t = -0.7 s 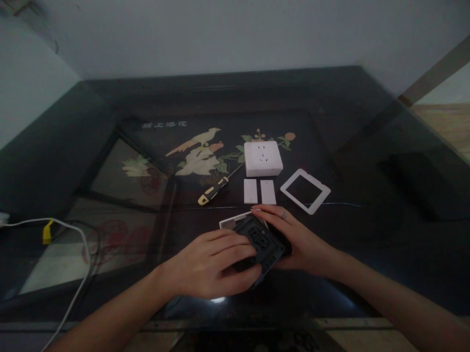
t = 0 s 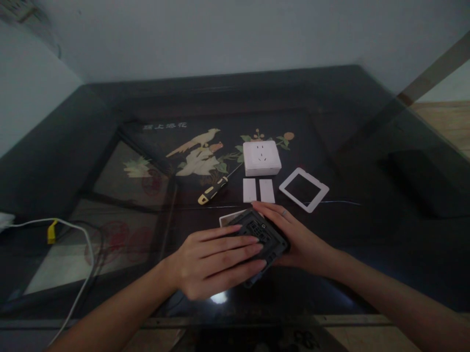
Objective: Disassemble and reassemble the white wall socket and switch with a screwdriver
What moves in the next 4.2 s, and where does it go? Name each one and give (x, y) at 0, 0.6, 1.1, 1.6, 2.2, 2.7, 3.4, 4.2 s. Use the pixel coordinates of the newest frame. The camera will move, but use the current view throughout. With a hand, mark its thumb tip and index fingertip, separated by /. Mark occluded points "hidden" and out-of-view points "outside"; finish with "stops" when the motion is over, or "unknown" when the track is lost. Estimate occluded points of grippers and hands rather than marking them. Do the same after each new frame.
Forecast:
dark grey switch module: (258, 246) (247, 227) (255, 223) (258, 224) (263, 239) (199, 241) (200, 236) (200, 235)
white open mounting box: (247, 237) (249, 247) stops
left hand: (244, 269)/(261, 266) (230, 215)/(242, 212) (241, 232)/(244, 206) (232, 216)/(241, 214) (239, 231)/(240, 226) unknown
right hand: (262, 268)/(253, 206) (256, 243)/(255, 220) (261, 234)/(262, 216) (268, 235)/(268, 216) (284, 235)/(263, 218) (217, 232)/(212, 220) (211, 225)/(208, 218) (210, 227)/(209, 216)

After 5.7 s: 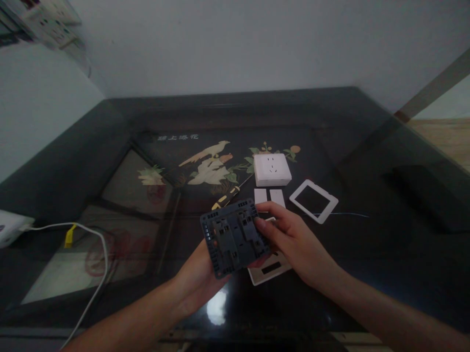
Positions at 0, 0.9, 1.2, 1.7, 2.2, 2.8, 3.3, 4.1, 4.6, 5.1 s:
dark grey switch module: (234, 238) (282, 218) (280, 221) (289, 206) (253, 240) (249, 221) (241, 222) (248, 241) stops
white rocker cover: (278, 198) (278, 198) (278, 198) (278, 198) (278, 198) (277, 201) (286, 194) (266, 233) (265, 236) (263, 238)
left hand: (245, 231)/(252, 224) (202, 183)/(208, 180) (203, 185)/(211, 183) (206, 186)/(209, 179) (246, 226)/(257, 216) (254, 251)/(248, 205) (256, 251)/(238, 194) (265, 269)/(247, 204) (267, 280)/(245, 204) (269, 282)/(247, 204)
right hand: (249, 220)/(241, 212) (300, 210)/(292, 205) (298, 212)/(290, 207) (308, 208)/(304, 195) (286, 242)/(272, 234) (282, 210)/(274, 197) (287, 207)/(284, 190) (270, 253)/(264, 208) (270, 257)/(264, 212) (268, 262)/(262, 217)

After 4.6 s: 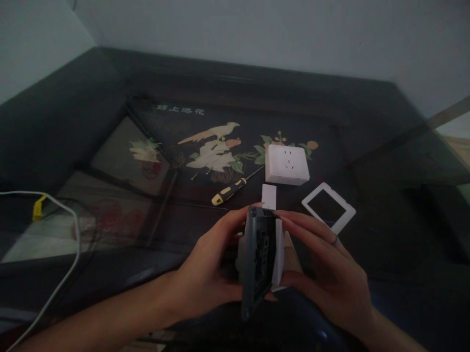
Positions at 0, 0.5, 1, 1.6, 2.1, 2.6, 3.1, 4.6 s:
dark grey switch module: (256, 258) (256, 258) (256, 247) (258, 255) (267, 280) (267, 276) (275, 280) (313, 233)
white rocker cover: (279, 252) (278, 256) (277, 256) (278, 266) (293, 289) (294, 281) (307, 293) (329, 233)
white rocker cover: (269, 197) (269, 197) (269, 197) (269, 197) (269, 197) (269, 197) (269, 197) (262, 210)
left hand: (274, 306)/(260, 208) (277, 310)/(264, 209) (269, 297)/(270, 218) (267, 273)/(270, 238) (264, 283)/(288, 269) (269, 284)/(285, 265) (271, 310)/(289, 260) (263, 227)/(262, 192)
right hand: (279, 275)/(284, 223) (277, 282)/(282, 229) (267, 276)/(267, 249) (274, 285)/(280, 231) (277, 288)/(277, 262) (276, 288)/(279, 245) (284, 283)/(284, 235) (326, 209)/(315, 218)

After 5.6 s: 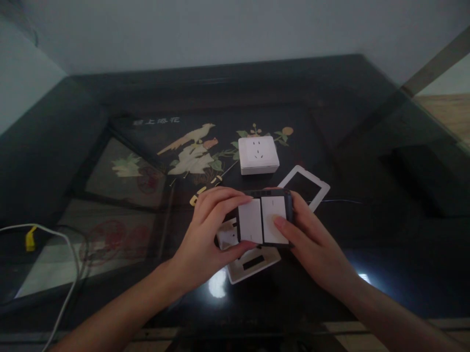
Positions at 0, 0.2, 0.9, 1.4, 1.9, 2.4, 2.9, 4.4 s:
dark grey switch module: (264, 218) (264, 219) (261, 230) (260, 235) (259, 236) (261, 227) (250, 217) (128, 170)
white rocker cover: (275, 220) (274, 221) (274, 239) (276, 248) (274, 246) (276, 230) (263, 216) (138, 166)
white rocker cover: (250, 221) (251, 222) (245, 236) (243, 242) (243, 242) (249, 232) (238, 219) (123, 174)
white square switch frame: (303, 189) (303, 189) (303, 189) (303, 189) (303, 189) (303, 189) (303, 189) (291, 216)
left hand: (254, 236)/(250, 202) (255, 241)/(250, 203) (247, 241)/(246, 227) (255, 249)/(245, 220) (250, 243)/(240, 211) (261, 260)/(263, 207) (251, 244)/(243, 193) (144, 181)/(106, 155)
right hand: (272, 215)/(267, 199) (271, 216)/(266, 197) (269, 242)/(268, 209) (271, 257)/(265, 218) (270, 251)/(268, 212) (270, 229)/(261, 199) (275, 225)/(262, 193) (281, 232)/(280, 207)

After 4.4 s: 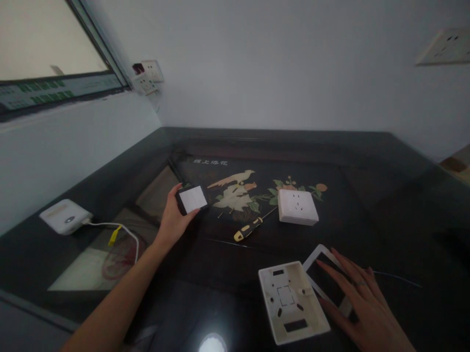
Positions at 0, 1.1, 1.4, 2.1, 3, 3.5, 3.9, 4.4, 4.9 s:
dark grey switch module: (192, 198) (199, 206) (199, 206) (194, 206) (196, 194) stops
white open mounting box: (292, 301) (270, 314) (209, 335) (175, 260) (183, 224) stops
white square switch frame: (332, 279) (306, 274) (252, 280) (212, 233) (218, 224) (222, 232) stops
small metal screw: (220, 215) (220, 215) (220, 215) (220, 215) hidden hidden hidden (210, 203) hidden
small metal screw: (231, 212) (231, 212) (231, 212) (231, 212) hidden hidden hidden (212, 202) hidden
left hand: (198, 209)/(181, 185) (194, 214)/(209, 204) (198, 215)/(210, 206) (185, 208)/(191, 198) (192, 210)/(199, 202) (189, 205)/(194, 199) (190, 206)/(195, 202) (190, 207)/(197, 202) (211, 213)/(218, 206)
right hand: (320, 297)/(318, 264) (287, 333)/(273, 277) outside/(215, 293) (185, 279)/(187, 234) (198, 248)/(204, 221) (226, 210)/(224, 199) unknown

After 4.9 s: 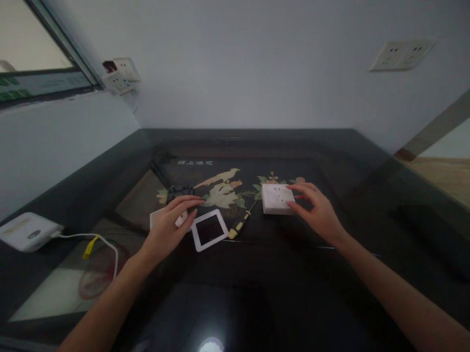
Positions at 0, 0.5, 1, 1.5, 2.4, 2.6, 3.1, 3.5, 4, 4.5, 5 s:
white wall socket: (279, 198) (279, 200) (282, 247) (264, 265) (247, 262) (253, 260) (277, 243) stops
yellow and black screwdriver: (242, 222) (242, 222) (242, 222) (242, 222) (264, 205) (269, 202) (328, 182) (324, 186) (306, 190) (264, 174) (286, 171)
left hand: (196, 211)/(203, 204) (270, 216)/(270, 183) (271, 262)/(269, 218) (263, 303)/(253, 232) (262, 297)/(243, 229) (267, 298)/(253, 234) (287, 270)/(278, 221) (288, 276)/(276, 222) (285, 272)/(276, 219) stops
right hand: (287, 202)/(283, 190) (280, 205)/(279, 186) (284, 271)/(283, 225) (269, 298)/(264, 242) (247, 225)/(243, 228) (274, 208)/(265, 203) (330, 171)/(343, 154) (320, 183)/(334, 169) (292, 198)/(293, 173) (247, 171)/(251, 181) (265, 165)/(271, 173)

